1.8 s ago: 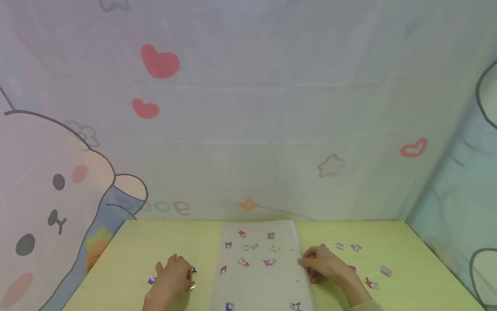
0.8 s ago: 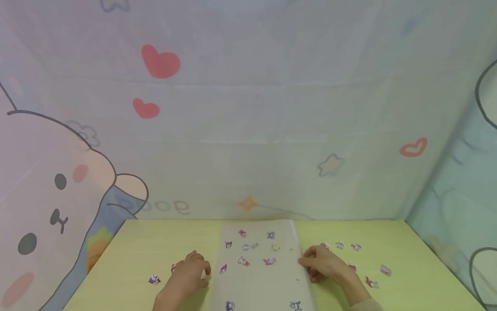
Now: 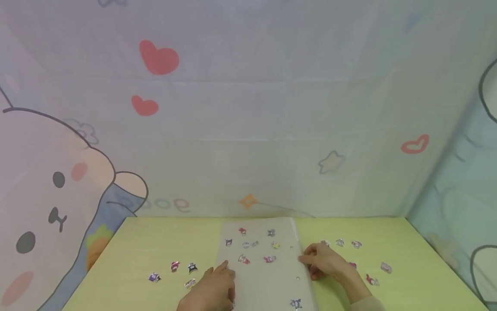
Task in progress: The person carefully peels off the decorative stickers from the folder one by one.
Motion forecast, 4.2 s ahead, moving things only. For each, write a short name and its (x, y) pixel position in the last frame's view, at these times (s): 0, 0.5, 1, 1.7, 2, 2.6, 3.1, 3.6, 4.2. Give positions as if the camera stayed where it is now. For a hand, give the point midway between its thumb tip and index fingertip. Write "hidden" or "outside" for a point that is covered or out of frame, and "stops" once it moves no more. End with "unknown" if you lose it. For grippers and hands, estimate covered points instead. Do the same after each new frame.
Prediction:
small purple Kuromi sticker: (231, 305) (232, 306) (233, 309) (234, 310) (233, 308) (233, 308) (233, 308) (236, 307) (216, 270)
left hand: (240, 293) (238, 293) (240, 294) (242, 293) (242, 290) (243, 285) (238, 292) (240, 292) (222, 257)

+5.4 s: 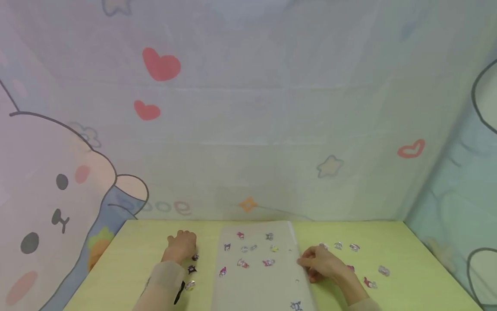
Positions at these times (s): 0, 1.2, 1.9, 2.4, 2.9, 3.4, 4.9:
magenta character sticker: (223, 271) (223, 271) (221, 272) (220, 273) (214, 268) (202, 262) (205, 266)
left hand: (204, 241) (234, 258) (234, 261) (231, 259) (225, 254) (214, 250) (214, 258)

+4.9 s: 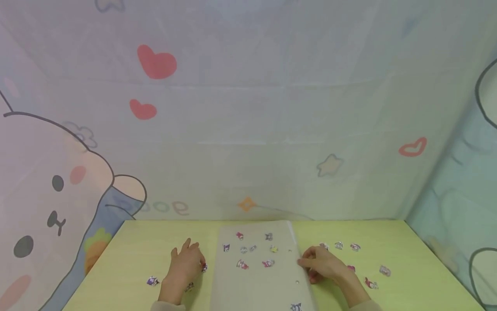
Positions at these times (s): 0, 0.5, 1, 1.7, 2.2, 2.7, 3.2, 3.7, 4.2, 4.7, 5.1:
pink and white character sticker: (242, 264) (242, 264) (242, 264) (245, 265) hidden hidden hidden (242, 258) (240, 257) (236, 258) (208, 245)
left hand: (214, 258) (218, 252) (240, 252) (255, 258) (255, 258) (255, 258) (254, 257) (253, 254) (252, 251) (246, 244) (220, 235)

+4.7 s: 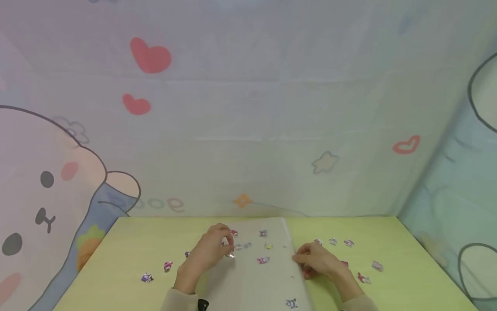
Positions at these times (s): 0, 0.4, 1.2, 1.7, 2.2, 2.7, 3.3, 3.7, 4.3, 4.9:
pink and white character sticker: (231, 255) (203, 242) (178, 252) stops
left hand: (241, 241) (215, 231) (190, 239) (189, 237) (221, 234) (272, 253) (297, 285) (296, 293) stops

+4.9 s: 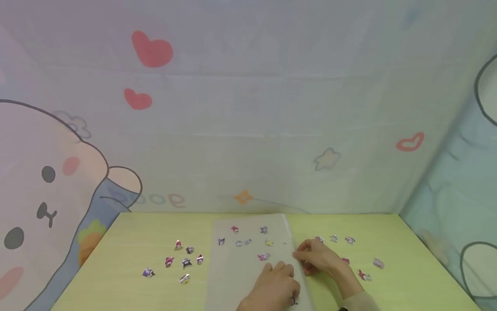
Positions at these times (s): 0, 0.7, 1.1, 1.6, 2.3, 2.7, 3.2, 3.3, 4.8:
larger purple Kuromi sticker: (294, 301) (295, 302) (294, 301) (289, 291) (198, 263) (171, 273) stops
left hand: (298, 290) (298, 287) (297, 287) (291, 276) (210, 254) (183, 260) (181, 263) (182, 263) (267, 237)

